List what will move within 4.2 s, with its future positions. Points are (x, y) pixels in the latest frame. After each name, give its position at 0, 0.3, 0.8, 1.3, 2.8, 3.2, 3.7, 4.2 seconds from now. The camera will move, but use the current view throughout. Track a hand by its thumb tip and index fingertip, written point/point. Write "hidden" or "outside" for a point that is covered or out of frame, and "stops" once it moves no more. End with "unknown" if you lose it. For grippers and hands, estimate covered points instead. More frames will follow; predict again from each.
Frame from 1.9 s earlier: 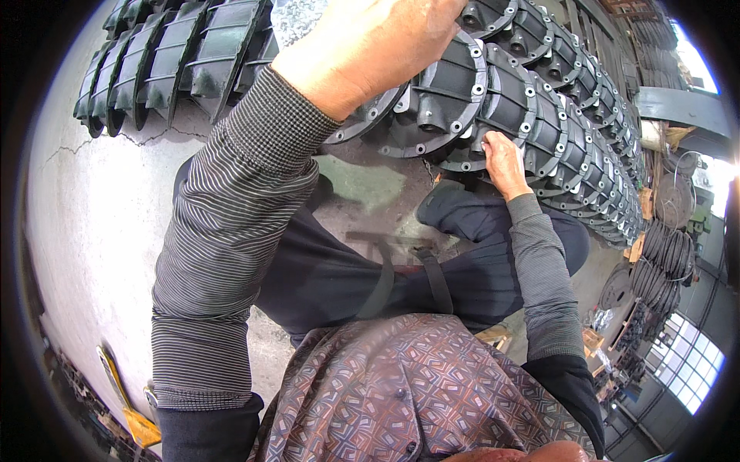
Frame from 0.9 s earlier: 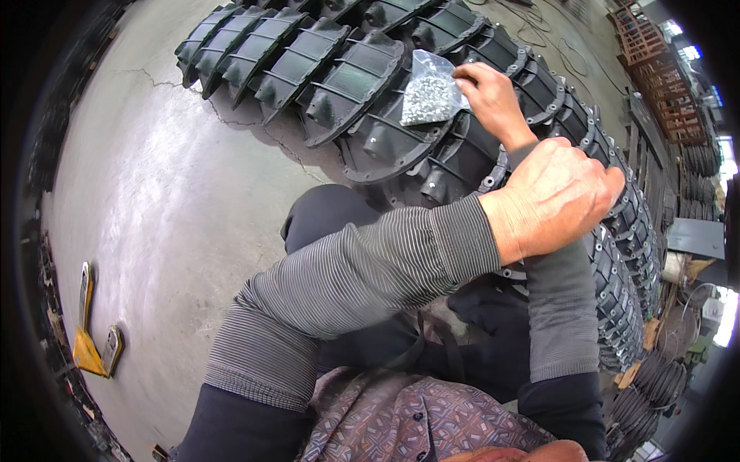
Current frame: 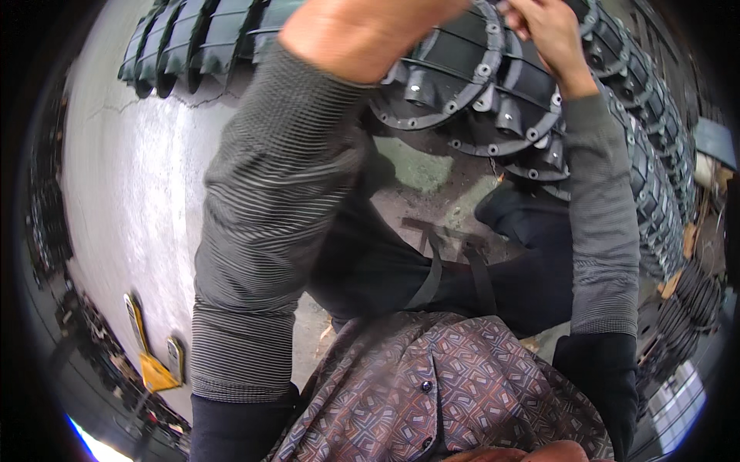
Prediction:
small silver metal fitting: (502, 7) (611, 167) (596, 186) (592, 182) hidden hidden hidden hidden
left hand: outside outside (611, 44)/(596, 34) (614, 55)/(593, 41) (600, 59)/(582, 48) (598, 58)/(581, 47) (598, 60)/(581, 48) (589, 65)/(575, 53)
right hand: (517, 2)/(509, 4) (610, 162)/(607, 160) (595, 184)/(595, 180) stops

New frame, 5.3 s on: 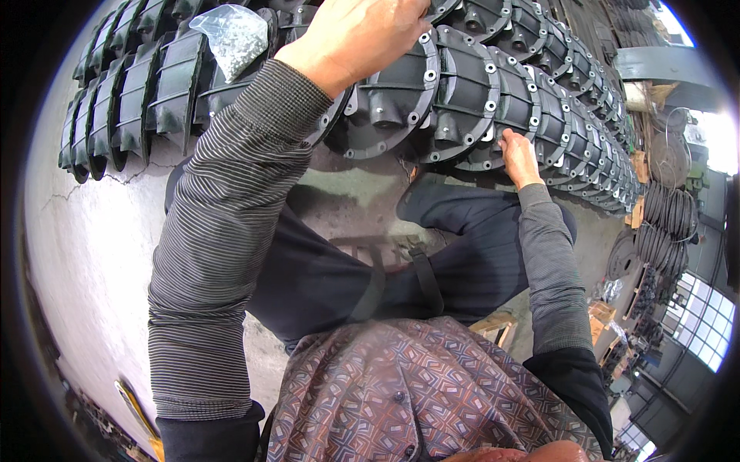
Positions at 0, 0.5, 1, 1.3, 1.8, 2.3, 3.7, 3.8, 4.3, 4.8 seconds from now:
left hand: (424, 19)/(403, 22) (423, 18)/(403, 20) (425, 20)/(404, 22) (425, 21)/(405, 23) (421, 20)/(403, 21) (426, 21)/(405, 24) (419, 43)/(405, 33) (417, 42)/(402, 33) (410, 40)/(395, 31) (405, 40)/(396, 31)

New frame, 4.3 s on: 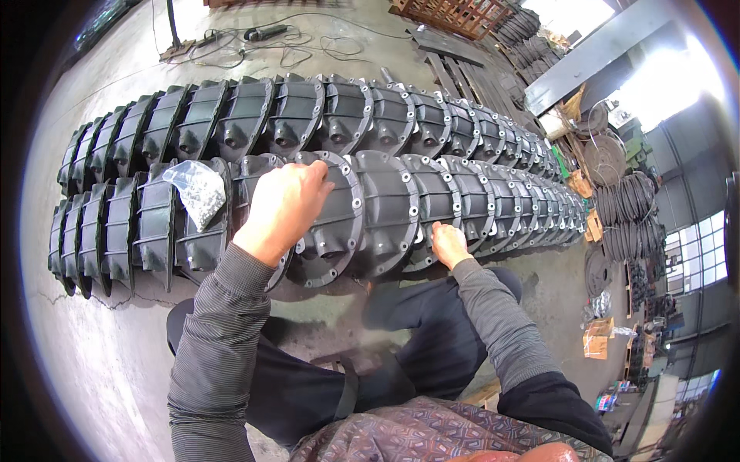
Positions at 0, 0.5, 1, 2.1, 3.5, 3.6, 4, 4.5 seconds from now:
left hand: (328, 186)/(316, 181) (324, 188)/(317, 181) (324, 187)/(315, 185) (333, 184)/(321, 178) (230, 224)/(225, 213) (253, 264)/(246, 248) (264, 274)/(255, 267) (228, 277)/(231, 249)
right hand: (433, 236)/(438, 234) (428, 234)/(432, 233) (427, 234)/(429, 232) (430, 230)/(440, 230) (442, 199)/(435, 194) (475, 227)/(468, 228) (418, 315)/(417, 322) (400, 370)/(402, 376)

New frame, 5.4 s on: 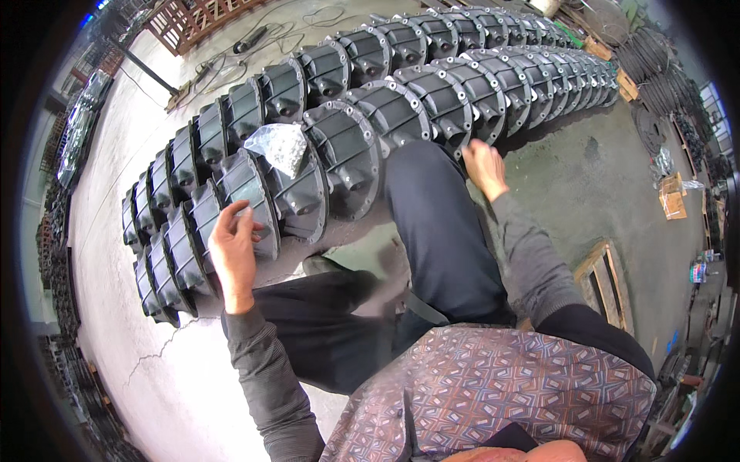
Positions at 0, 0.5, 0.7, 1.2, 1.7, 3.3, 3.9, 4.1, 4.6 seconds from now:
clear plastic bag of small metal fittings: (279, 147) (279, 147) (279, 147) (279, 147) hidden (308, 133) (124, 236) (117, 273) (134, 284)
left hand: (249, 210)/(249, 202) (265, 210)/(253, 208) (276, 225)/(263, 221) (259, 226)/(248, 224) (271, 232)/(266, 224) (183, 289)/(180, 289) (122, 291)/(123, 299) (114, 285)/(115, 293) (111, 272)/(113, 280)
right hand: (463, 150)/(471, 156) (267, 142)/(275, 143) (281, 130)/(285, 134) (283, 138)/(285, 140) (319, 192)/(310, 189) (305, 107)/(316, 112) (119, 221)/(127, 219) (114, 259)/(118, 255) (132, 271)/(131, 270)

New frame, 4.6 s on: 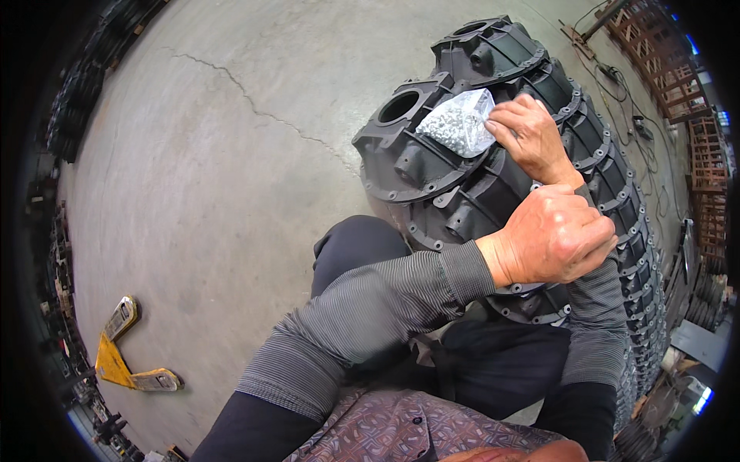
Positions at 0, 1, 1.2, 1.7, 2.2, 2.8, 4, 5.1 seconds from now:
small silver metal fitting: hidden hidden hidden (634, 278) (649, 213) hidden hidden hidden
left hand: (604, 240)/(587, 238) (596, 219)/(598, 216) (590, 223)/(590, 218) (607, 305)/(607, 301) (580, 247)/(579, 240) (571, 225)/(570, 221) (581, 227)/(579, 221) (567, 319)/(577, 298)
right hand: (495, 132)/(492, 124) (507, 112)/(505, 99) (594, 181)/(590, 175) (635, 278)/(634, 273) (648, 211)/(649, 210) (644, 208)/(646, 206) (645, 210)/(646, 209) (568, 164)/(565, 158)

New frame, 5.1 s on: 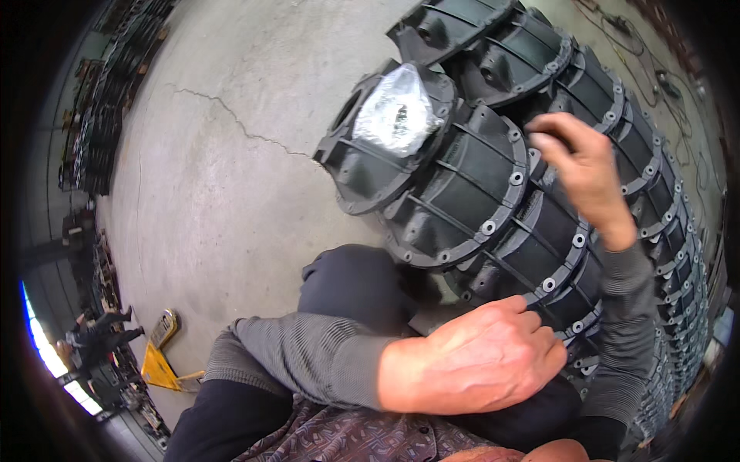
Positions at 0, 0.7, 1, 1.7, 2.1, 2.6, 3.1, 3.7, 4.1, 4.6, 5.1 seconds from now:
small silver metal fitting: hidden hidden (445, 84) (670, 172) (665, 141) stops
left hand: (522, 374)/(543, 345) (550, 385)/(559, 359) (547, 375)/(540, 365) (543, 356)/(575, 339) (531, 330)/(561, 301) (527, 324)/(558, 297) (522, 319)/(551, 298) (521, 313)/(555, 292) (521, 316)/(558, 293) stops
right hand: (547, 139)/(544, 131) (403, 109)/(409, 108) (449, 78)/(440, 81) (668, 168)/(667, 164) (664, 142)/(666, 140) (664, 139)/(664, 136) (662, 136)/(667, 141) (661, 136)/(666, 140) (661, 136)/(666, 140) (662, 136)/(667, 139) (664, 142)/(665, 140)

